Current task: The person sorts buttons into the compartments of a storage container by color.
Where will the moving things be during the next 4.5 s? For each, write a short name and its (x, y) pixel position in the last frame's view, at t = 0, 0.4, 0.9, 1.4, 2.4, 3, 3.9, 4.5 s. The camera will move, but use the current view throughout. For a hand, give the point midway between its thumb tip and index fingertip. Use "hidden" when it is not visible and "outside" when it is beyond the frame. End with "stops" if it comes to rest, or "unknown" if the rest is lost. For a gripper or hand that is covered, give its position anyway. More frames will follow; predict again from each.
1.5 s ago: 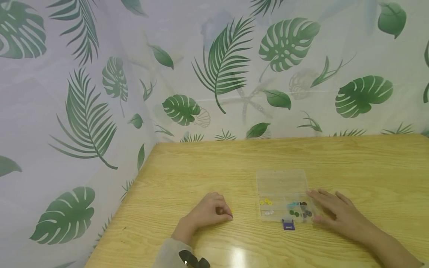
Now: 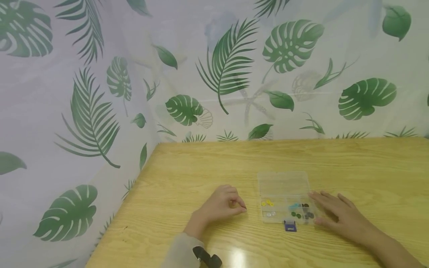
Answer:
small purple-gray button: (245, 208) (260, 208) (281, 210) (305, 212) hidden hidden hidden hidden
left hand: (249, 204) (263, 202) (281, 203) (302, 206) (302, 208) (274, 204) (244, 201) (240, 205)

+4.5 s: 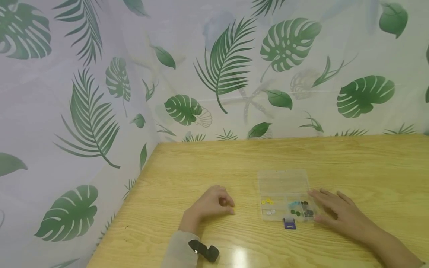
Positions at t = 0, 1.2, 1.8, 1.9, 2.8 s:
small yellow button: (235, 210) hidden (245, 198) (249, 198) (269, 197)
left hand: (240, 203) (240, 201) (249, 194) (252, 193) (269, 193)

